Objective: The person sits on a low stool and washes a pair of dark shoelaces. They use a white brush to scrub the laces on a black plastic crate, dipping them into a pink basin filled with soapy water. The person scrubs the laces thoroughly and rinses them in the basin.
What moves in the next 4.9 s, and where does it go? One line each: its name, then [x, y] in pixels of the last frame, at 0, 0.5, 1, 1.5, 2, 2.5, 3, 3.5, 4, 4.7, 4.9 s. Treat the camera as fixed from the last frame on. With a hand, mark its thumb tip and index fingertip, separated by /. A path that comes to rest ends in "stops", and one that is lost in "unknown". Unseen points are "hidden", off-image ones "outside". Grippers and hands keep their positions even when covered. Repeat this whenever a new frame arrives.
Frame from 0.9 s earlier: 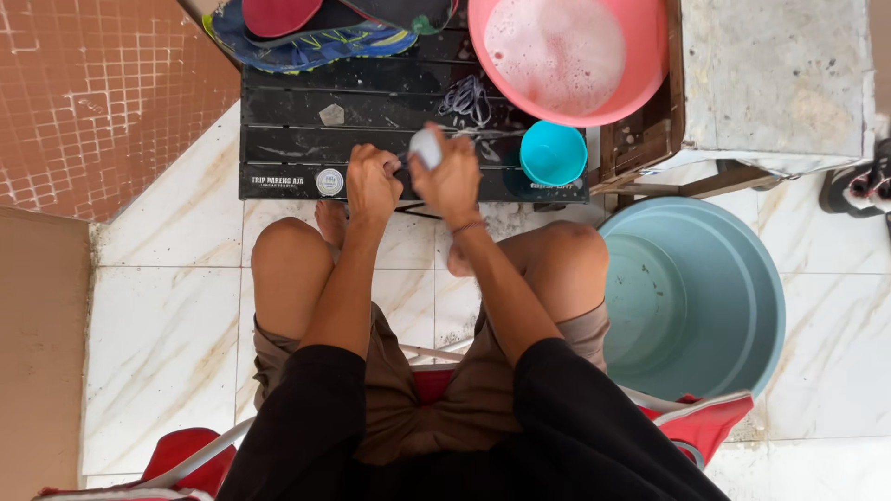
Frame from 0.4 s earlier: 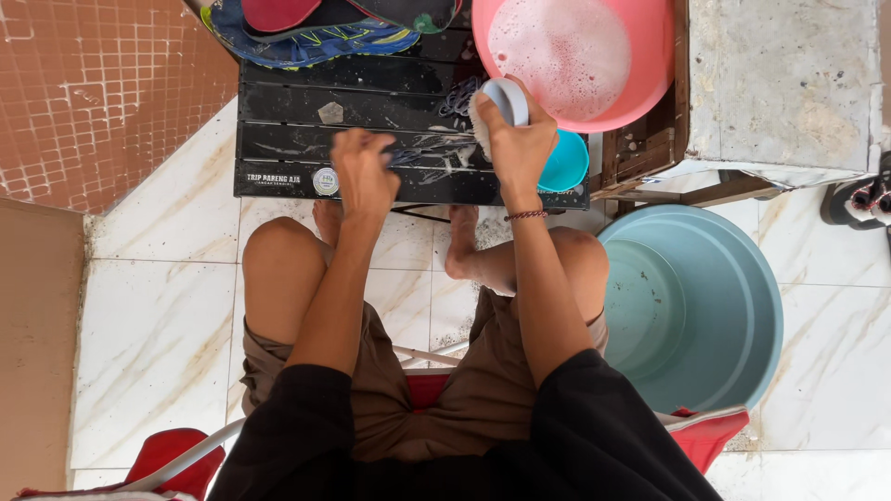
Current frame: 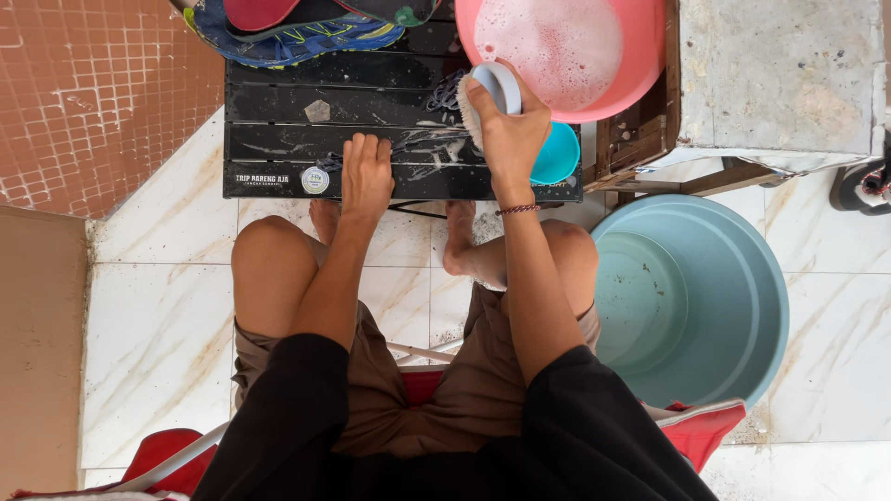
white scrub brush: [489, 97] [490, 96] [477, 101] [416, 117] [416, 137] [420, 133] [441, 127] [450, 125] [494, 92] [499, 87] [492, 89]
dark shoelace: [334, 161] [369, 111] [427, 138] [399, 147] [395, 155] [399, 150] [410, 145] [406, 143] [432, 142] [415, 94] [397, 116]
left hand: [371, 163]/[384, 146] [348, 91]/[348, 89] [403, 147]/[419, 117] [381, 159]/[388, 139] [394, 149]/[391, 158] [394, 153]/[393, 159] [397, 156]/[391, 154] [393, 157]/[387, 155] [413, 147]/[405, 132] [399, 104]/[401, 111] [385, 118]/[386, 114]
right hand: [472, 81]/[490, 65] [474, 77]/[490, 63] [460, 86]/[473, 74] [396, 115]/[414, 98] [408, 134]/[428, 108] [413, 141]/[427, 114] [432, 136]/[450, 110] [438, 135]/[459, 118] [479, 79]/[486, 85] [490, 68]/[498, 61] [480, 72]/[487, 66]

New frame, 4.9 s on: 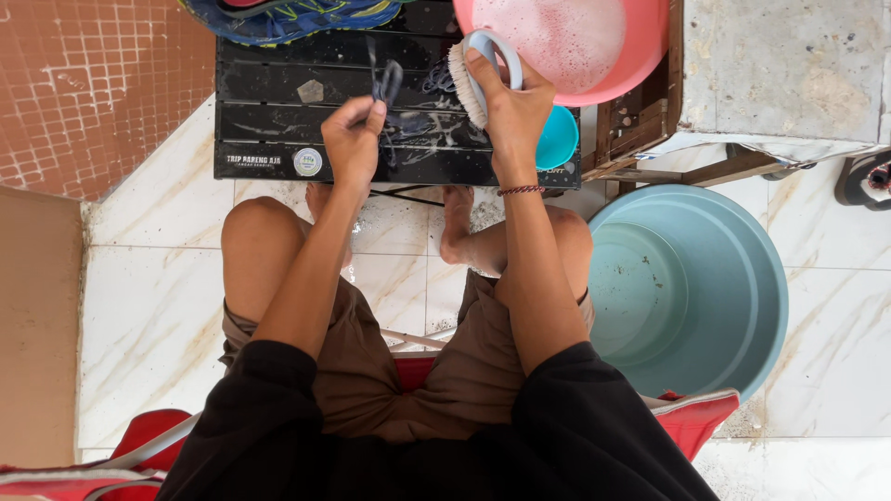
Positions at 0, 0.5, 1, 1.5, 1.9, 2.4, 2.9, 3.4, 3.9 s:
white scrub brush: [484, 72] [481, 77] [480, 78] [439, 102] [419, 105] [417, 125] [444, 117] [464, 112] [463, 103]
dark shoelace: [390, 100] [390, 141] [397, 150] [411, 145] [403, 140] [399, 141] [412, 135] [410, 139] [419, 135]
left hand: [378, 102]/[378, 98] [382, 117]/[374, 132] [369, 143]/[394, 146] [398, 130]/[404, 122] [387, 137]/[398, 138] [384, 136]/[394, 141] [386, 134]/[390, 136] [380, 136]/[386, 142] [387, 133]/[392, 136]
right hand: [472, 54]/[480, 48] [464, 60]/[474, 73] [465, 60]/[475, 64] [422, 90]/[445, 68] [402, 104]/[419, 83] [408, 118]/[423, 95] [435, 120]/[449, 92] [447, 111]/[463, 89] [445, 104]/[455, 89]

